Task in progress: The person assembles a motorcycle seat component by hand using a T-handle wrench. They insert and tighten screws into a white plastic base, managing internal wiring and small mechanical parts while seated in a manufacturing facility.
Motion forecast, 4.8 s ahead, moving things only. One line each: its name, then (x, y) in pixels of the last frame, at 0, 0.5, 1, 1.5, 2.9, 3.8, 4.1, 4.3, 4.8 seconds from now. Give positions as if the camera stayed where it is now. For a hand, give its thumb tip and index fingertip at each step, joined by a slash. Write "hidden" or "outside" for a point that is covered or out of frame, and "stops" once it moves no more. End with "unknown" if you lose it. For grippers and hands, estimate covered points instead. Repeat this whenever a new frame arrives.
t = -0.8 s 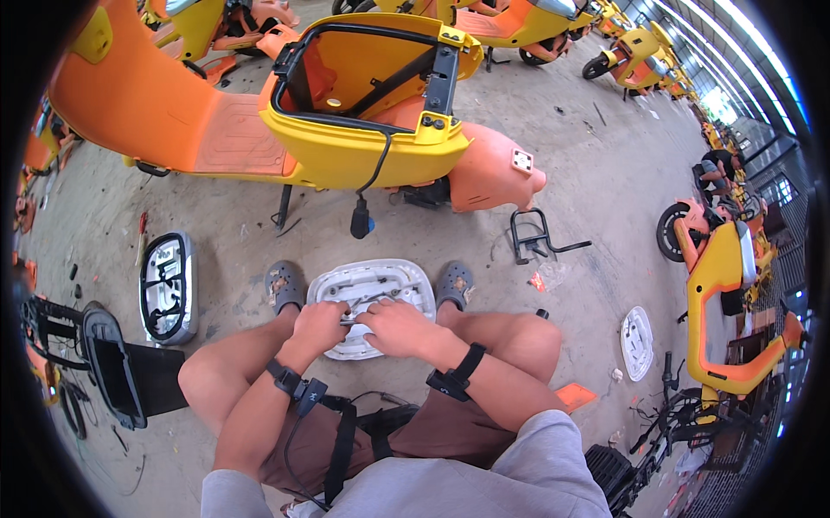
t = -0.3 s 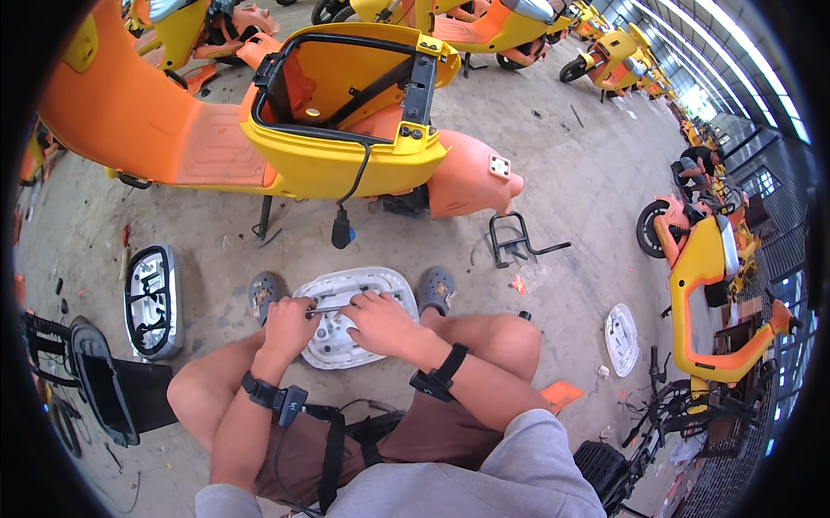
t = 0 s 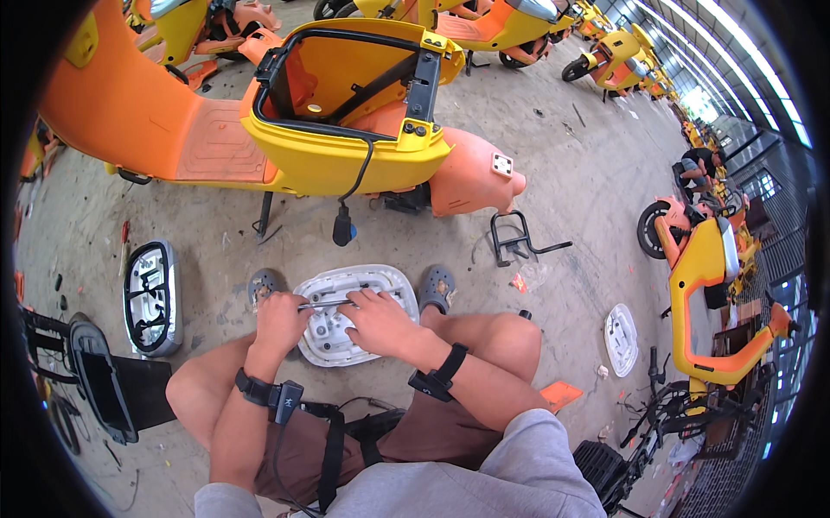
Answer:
metal T-handle wrench: (324, 304) (321, 300) (330, 287) (325, 282) (316, 311) (290, 295) (284, 305) stops
left hand: (309, 313)/(305, 307) (317, 311)/(319, 303) (330, 296)/(320, 275) (331, 286)/(339, 287) (307, 311)/(307, 308) (315, 308)/(317, 302) (320, 316)/(324, 310) (322, 320)/(332, 312) (323, 322)/(332, 317)
right hand: (352, 330)/(347, 314) (354, 335)/(342, 315) (362, 329)/(349, 308) (345, 342)/(330, 324) (349, 338)/(340, 323) (347, 335)/(333, 322) (323, 378)/(297, 369) (315, 441)/(285, 438) (353, 473)/(323, 458)

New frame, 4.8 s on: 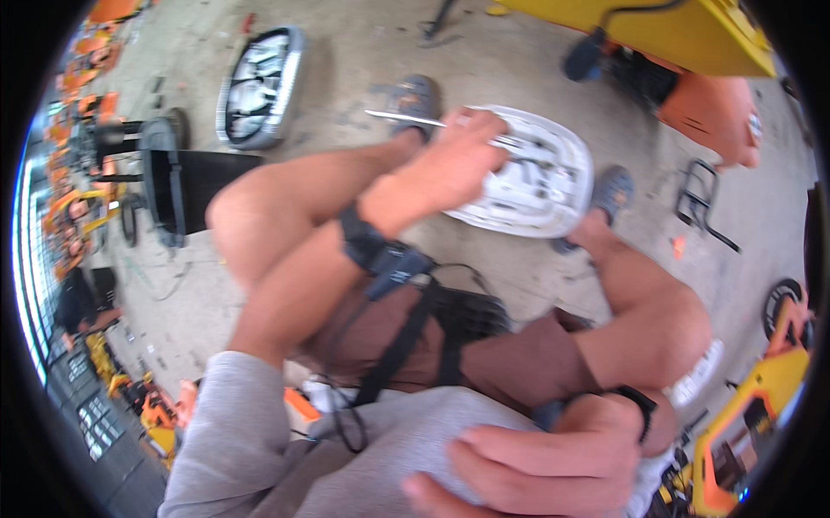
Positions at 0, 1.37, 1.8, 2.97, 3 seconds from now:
metal T-handle wrench: (441, 126) (460, 118) (435, 106) (428, 91) (424, 93)
left hand: (481, 168)/(496, 167) (473, 124)/(459, 122) (451, 107)/(444, 97) (484, 114)/(482, 90) (481, 116)/(478, 92)
right hand: (429, 502)/(398, 496) (546, 138)/(543, 139) (493, 174)/(503, 175) (494, 189)/(502, 182) (490, 187)/(497, 180)

